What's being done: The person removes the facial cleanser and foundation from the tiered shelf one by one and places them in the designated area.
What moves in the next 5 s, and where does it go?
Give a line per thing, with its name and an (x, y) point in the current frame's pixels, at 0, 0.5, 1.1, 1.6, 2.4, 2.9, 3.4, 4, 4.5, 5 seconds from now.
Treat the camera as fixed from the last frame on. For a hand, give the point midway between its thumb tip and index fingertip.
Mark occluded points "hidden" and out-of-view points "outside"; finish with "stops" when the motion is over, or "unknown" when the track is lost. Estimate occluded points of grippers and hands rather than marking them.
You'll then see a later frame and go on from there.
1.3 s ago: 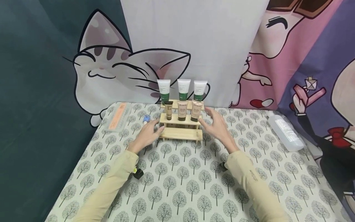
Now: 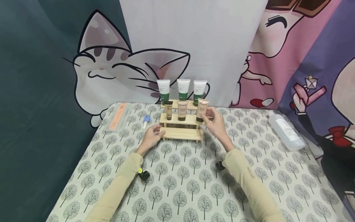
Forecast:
beige BB cream tube: (202, 110) (213, 116) (217, 127) (213, 134) (211, 137) stops
beige BB cream tube: (182, 111) (182, 111) (182, 111) (182, 111) (182, 111) (182, 111) (182, 111) (182, 111) (185, 109) (198, 108)
right hand: (203, 113) (214, 120) (217, 130) (213, 136) (214, 137) (213, 130) (198, 117) (184, 112) (186, 110) (199, 109)

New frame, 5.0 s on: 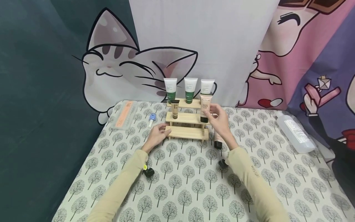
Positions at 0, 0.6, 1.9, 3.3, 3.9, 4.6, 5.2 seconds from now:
beige BB cream tube: (205, 108) (223, 118) (231, 138) (235, 142) stops
gold and black foundation tube: (175, 109) (175, 109) (175, 109) (175, 109) (175, 109) (175, 109) (183, 107)
right hand: (205, 108) (224, 118) (233, 137) (218, 121) (193, 112) (175, 109) (182, 107)

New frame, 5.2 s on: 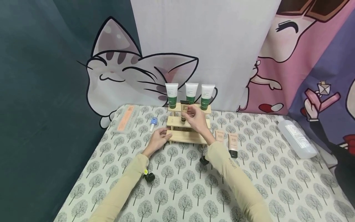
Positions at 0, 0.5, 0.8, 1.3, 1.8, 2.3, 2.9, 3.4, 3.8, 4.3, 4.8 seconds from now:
gold and black foundation tube: (184, 111) (199, 110) (208, 113) (226, 119) (240, 128) (247, 137) (245, 147) (247, 148) (247, 147) (247, 147) hidden
right hand: (183, 111) (198, 110) (207, 113) (225, 119) (241, 128) (249, 136) (247, 146) (250, 143) (242, 126) (225, 106) (210, 98)

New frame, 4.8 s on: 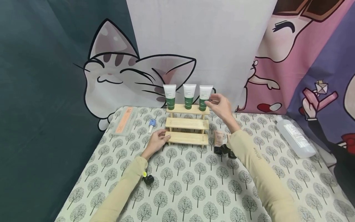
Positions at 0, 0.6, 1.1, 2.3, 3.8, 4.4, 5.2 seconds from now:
white and green cleanser tube: (205, 98) (204, 98) (216, 95) (219, 117) (220, 120) stops
right hand: (209, 98) (204, 99) (215, 96) (220, 116) (222, 105) (199, 98) (193, 99)

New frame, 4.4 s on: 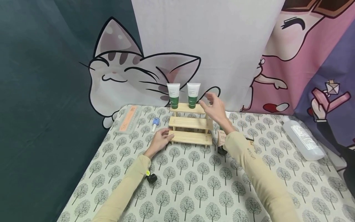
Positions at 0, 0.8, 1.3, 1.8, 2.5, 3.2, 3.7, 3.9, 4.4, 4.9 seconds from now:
white and green cleanser tube: (193, 95) (196, 95) (215, 95) (233, 101) (241, 115) (237, 122) (237, 124) stops
right hand: (203, 97) (197, 98) (216, 98) (233, 104) (242, 117) (239, 123) (242, 122) (242, 117) (224, 101) (194, 96)

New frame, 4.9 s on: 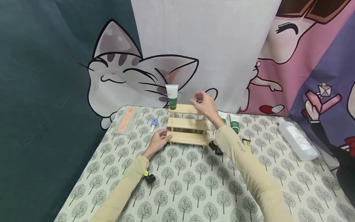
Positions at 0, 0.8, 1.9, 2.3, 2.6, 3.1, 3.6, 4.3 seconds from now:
white and green cleanser tube: (172, 97) (172, 97) (204, 90) (223, 91) (236, 95) (248, 106) (250, 119) (246, 127)
right hand: (192, 97) (173, 99) (203, 93) (222, 95) (236, 99) (250, 110) (253, 122) (248, 130)

